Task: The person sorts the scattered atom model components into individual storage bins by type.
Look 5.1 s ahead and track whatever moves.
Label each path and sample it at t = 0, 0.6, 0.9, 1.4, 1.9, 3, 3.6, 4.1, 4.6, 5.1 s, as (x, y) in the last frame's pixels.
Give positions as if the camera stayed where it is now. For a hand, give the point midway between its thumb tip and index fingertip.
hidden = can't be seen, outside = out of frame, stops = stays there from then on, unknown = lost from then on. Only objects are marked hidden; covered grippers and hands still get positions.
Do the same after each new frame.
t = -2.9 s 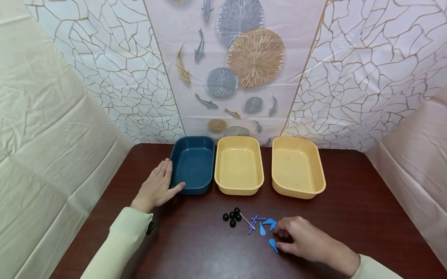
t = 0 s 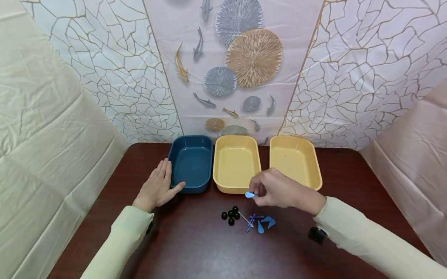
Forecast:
blue teardrop piece: (250, 195) (224, 175) (212, 168) (201, 163) (197, 180) stops
right hand: (257, 196) (231, 177) (220, 170) (208, 164) (200, 164) (227, 165) (255, 183) (271, 202) (273, 214) (273, 220)

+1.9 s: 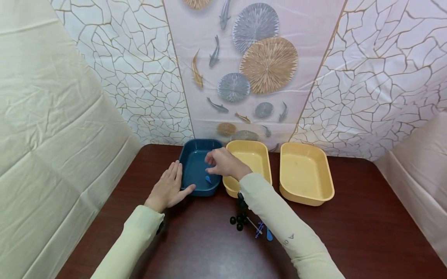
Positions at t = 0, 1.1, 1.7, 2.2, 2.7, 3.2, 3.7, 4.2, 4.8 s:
blue teardrop piece: (276, 226) (276, 226) (276, 226) (276, 226) (276, 226) (276, 226) (276, 227) (273, 223) (270, 209)
right hand: (211, 167) (238, 169) (266, 189) (281, 209) (284, 221) (283, 227) (284, 228) (282, 223) (280, 210)

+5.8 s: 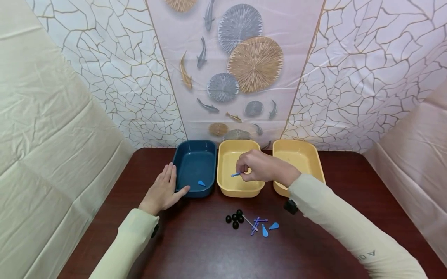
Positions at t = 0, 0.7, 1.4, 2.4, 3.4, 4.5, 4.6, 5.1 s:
blue teardrop piece: (236, 174) (212, 170) (206, 169) (207, 179) stops
right hand: (244, 175) (222, 170) (214, 168) (231, 165) (268, 197) (279, 226) stops

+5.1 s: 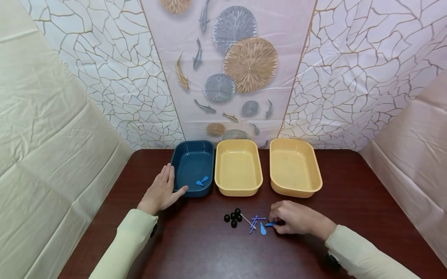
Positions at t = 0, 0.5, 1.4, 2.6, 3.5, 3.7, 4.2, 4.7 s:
blue teardrop piece: (270, 225) (268, 220) (257, 197) (224, 166) (203, 166) (206, 172) stops
right hand: (278, 226) (277, 222) (266, 199) (232, 169) (210, 165) (211, 163) (222, 164) (239, 177)

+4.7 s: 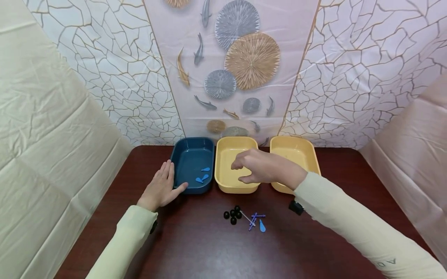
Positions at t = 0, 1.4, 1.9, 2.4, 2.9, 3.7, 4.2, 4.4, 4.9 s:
blue teardrop piece: (262, 226) (262, 226) (262, 226) (262, 230) (263, 231) (256, 213) (241, 194) (236, 187) (223, 175)
right hand: (240, 175) (266, 220) (265, 224) (268, 228) (271, 227) (265, 208) (250, 191) (245, 186) (231, 174)

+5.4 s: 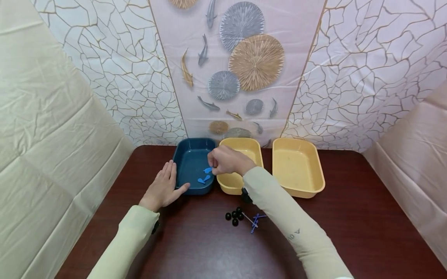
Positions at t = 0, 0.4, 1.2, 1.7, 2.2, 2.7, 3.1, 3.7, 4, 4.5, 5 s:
pale lilac stick: (249, 220) (249, 220) (249, 220) (249, 220) (249, 220) (249, 220) (251, 220) (251, 220) (252, 218) (255, 212) (256, 193)
black atom ball: (235, 222) (235, 222) (235, 222) (235, 222) (235, 222) (235, 222) (235, 222) (233, 229) (246, 243) stops
right hand: (218, 169) (210, 168) (231, 169) (252, 189) (261, 211) (262, 225) (262, 227) (264, 225) (266, 222) (271, 214) (272, 195)

